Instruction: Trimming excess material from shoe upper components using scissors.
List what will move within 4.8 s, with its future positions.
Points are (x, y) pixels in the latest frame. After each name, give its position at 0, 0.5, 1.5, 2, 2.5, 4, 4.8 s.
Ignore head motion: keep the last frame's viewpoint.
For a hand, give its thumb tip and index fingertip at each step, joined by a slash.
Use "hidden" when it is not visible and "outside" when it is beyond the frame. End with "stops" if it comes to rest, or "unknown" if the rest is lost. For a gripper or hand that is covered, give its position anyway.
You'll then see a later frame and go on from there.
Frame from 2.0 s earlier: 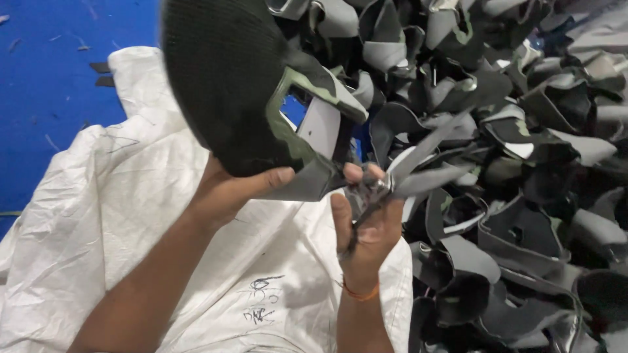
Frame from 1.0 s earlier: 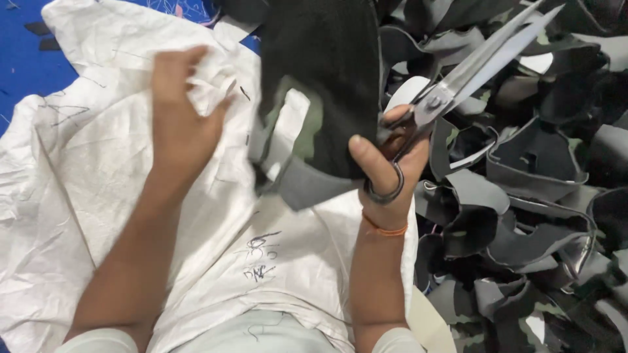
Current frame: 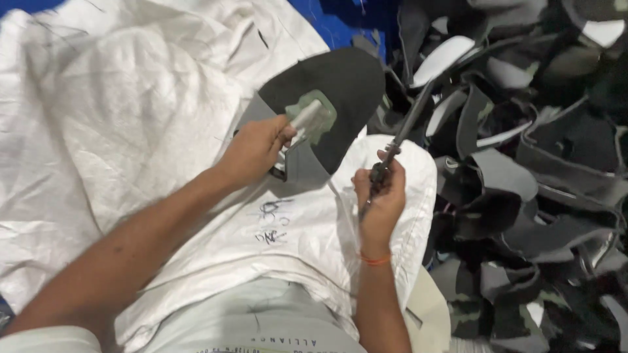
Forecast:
large metal scissors: (394, 147) (321, 199) (320, 204) (339, 182) (357, 160) (317, 196) (451, 115)
black and grey shoe upper with green trim: (309, 116) (310, 106) (312, 115) (280, 126) (298, 122) outside (275, 202)
left hand: (282, 133)/(285, 134) (288, 136)/(285, 137) (287, 153)/(292, 148) (164, 24)/outside (283, 103)/(288, 92) (200, 73)/outside (162, 154)/(297, 158)
right hand: (359, 172)/(372, 156) (364, 218)/(306, 225) (360, 226)/(309, 238) unknown

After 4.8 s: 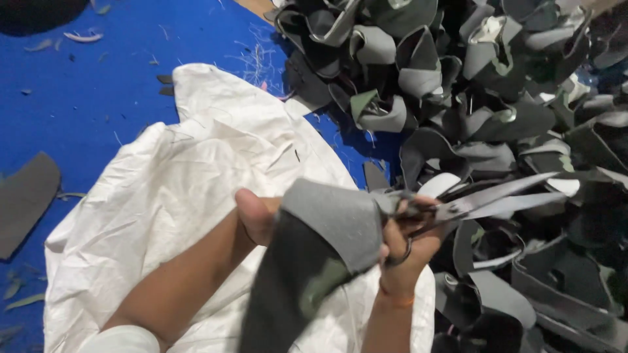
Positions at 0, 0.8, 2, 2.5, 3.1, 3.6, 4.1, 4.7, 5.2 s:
large metal scissors: (447, 211) (363, 257) (342, 232) (354, 211) (366, 190) (411, 196) (407, 202) (395, 200) (370, 193)
black and grey shoe upper with green trim: (314, 255) (337, 163) (316, 163) (322, 186) (312, 139) (340, 179) (338, 183) (321, 192) (311, 185)
left hand: (253, 203)/(335, 223) (286, 150)/(327, 146) (277, 155)/(304, 159) (260, 249)/(319, 189) (287, 195)/(300, 170) (287, 209)/(295, 178) (279, 203)/(287, 165) (270, 171)/(251, 180) (239, 195)/(232, 201)
right hand: (437, 212)/(422, 199) (424, 337)/(337, 282) (390, 309)/(321, 296) unknown

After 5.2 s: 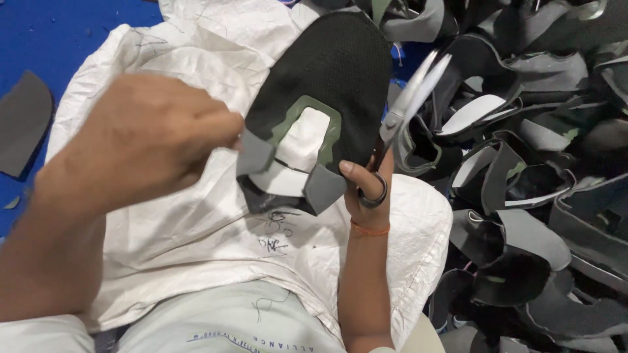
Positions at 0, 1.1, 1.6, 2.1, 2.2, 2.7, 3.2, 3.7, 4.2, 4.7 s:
large metal scissors: (391, 126) (322, 124) (339, 121) (222, 168) (206, 175) (221, 162) (219, 163) (301, 145) (384, 164) (451, 179)
black and grey shoe upper with green trim: (316, 116) (258, 140) (232, 142) (163, 103) (159, 101) (154, 97) (161, 102) (133, 106) hidden hidden
left hand: (217, 127)/(209, 133) (200, 165)/(211, 147) (223, 184)/(224, 178) (152, 107)/(163, 98) (143, 94)/(151, 93) (170, 109)/(164, 94) (152, 105)/(152, 100) (157, 123)/(149, 95) outside (323, 127)/(324, 126)
right hand: (347, 166)/(358, 115) (296, 164)/(301, 122) (310, 148)/(329, 113) (254, 203)/(219, 172) (236, 197)/(198, 187) (252, 175)/(210, 184) (252, 179)/(209, 186) (278, 172)/(277, 151) unknown

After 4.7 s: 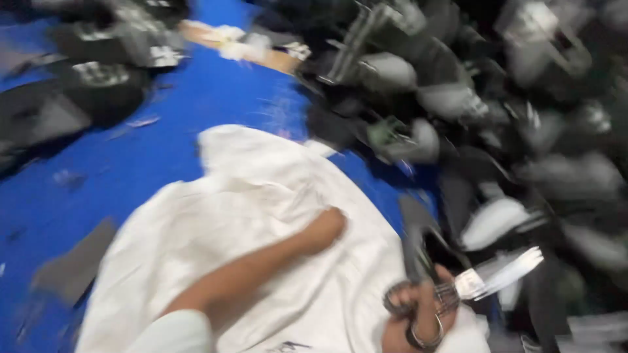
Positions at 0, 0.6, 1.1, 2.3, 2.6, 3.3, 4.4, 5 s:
large metal scissors: (467, 285) (467, 261) (447, 264) (390, 251) (331, 276) (324, 296) (338, 282) (350, 279)
black and grey shoe upper with green trim: (402, 140) (402, 140) (370, 183) (246, 305) (267, 266) (270, 256) (264, 271) (287, 269)
black and grey shoe upper with green trim: (421, 102) (448, 97) (431, 123) (342, 176) stops
left hand: (340, 234)/(341, 233) (432, 133)/(441, 113) (398, 163)/(397, 154) (268, 298)/(266, 298) (287, 267)/(279, 252) (279, 275)/(264, 258) (269, 293)/(257, 275) (288, 253)/(282, 254)
right hand: (426, 289)/(439, 276) (437, 268)/(436, 260) (417, 267)/(418, 257) (358, 278)/(372, 251) (319, 314)/(326, 281) (322, 341)/(330, 301) (316, 314)/(317, 284) (322, 308)/(337, 272)

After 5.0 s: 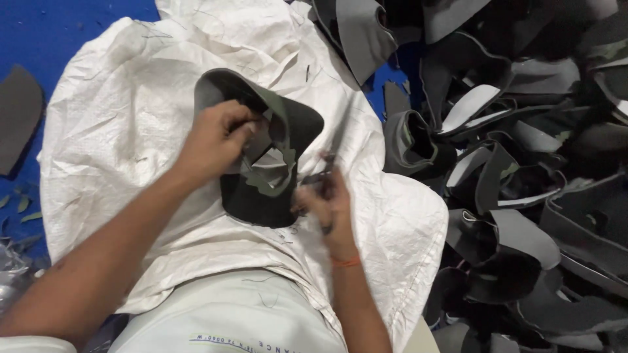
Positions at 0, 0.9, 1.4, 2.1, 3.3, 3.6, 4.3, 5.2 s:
large metal scissors: (330, 160) (333, 123) (342, 139) (375, 153) (412, 201) (321, 176) (352, 163) (411, 145)
black and grey shoe upper with green trim: (260, 147) (244, 166) (251, 181) (287, 179) (353, 121) (367, 126) (294, 132) (299, 211)
left hand: (259, 130)/(252, 132) (235, 153)/(209, 129) (248, 157)/(247, 147) (280, 136)/(272, 81) (305, 139)/(290, 76) (347, 131)/(360, 114) (263, 144)/(243, 78) (284, 204)/(276, 160)
right hand: (299, 189)/(315, 154) (289, 144)/(308, 134) (295, 164)/(315, 148) (352, 201)/(349, 144) (331, 182)/(365, 165) (317, 172)/(291, 178) (285, 185)/(305, 155) (351, 162)/(365, 135)

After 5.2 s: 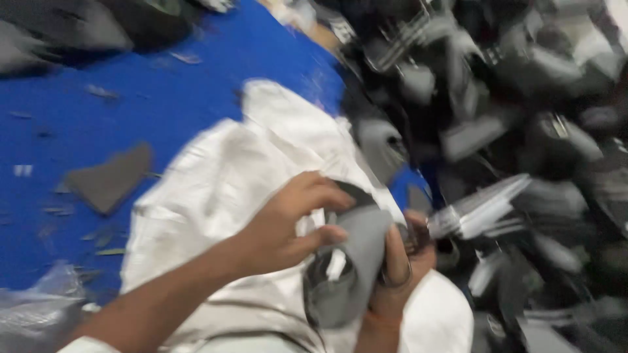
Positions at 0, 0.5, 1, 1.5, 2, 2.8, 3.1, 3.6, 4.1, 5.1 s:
large metal scissors: (442, 224) (392, 221) (409, 200) (392, 189) (347, 201) (328, 226) (317, 244) (310, 239) (305, 257) (317, 245)
black and grey shoe upper with green trim: (348, 260) (312, 274) (334, 229) (326, 201) (255, 192) (253, 194) (254, 192) (261, 195) (257, 195) (254, 194)
left hand: (344, 247)/(342, 215) (329, 217)/(334, 210) (343, 151)/(339, 136) (333, 244)/(335, 225) (311, 214)/(314, 209) (267, 188)/(278, 180) (275, 212)/(293, 183) (277, 208)/(279, 203) (268, 192)/(261, 194) (276, 212)/(275, 207)
right hand: (392, 229)/(404, 211) (341, 241)/(361, 215) (374, 219)/(380, 196) (380, 211)/(375, 200) (316, 222)/(332, 209) (313, 256)/(312, 241) (319, 273)/(301, 259) (317, 263)/(295, 256) (333, 280)/(289, 275) (325, 269)/(302, 262)

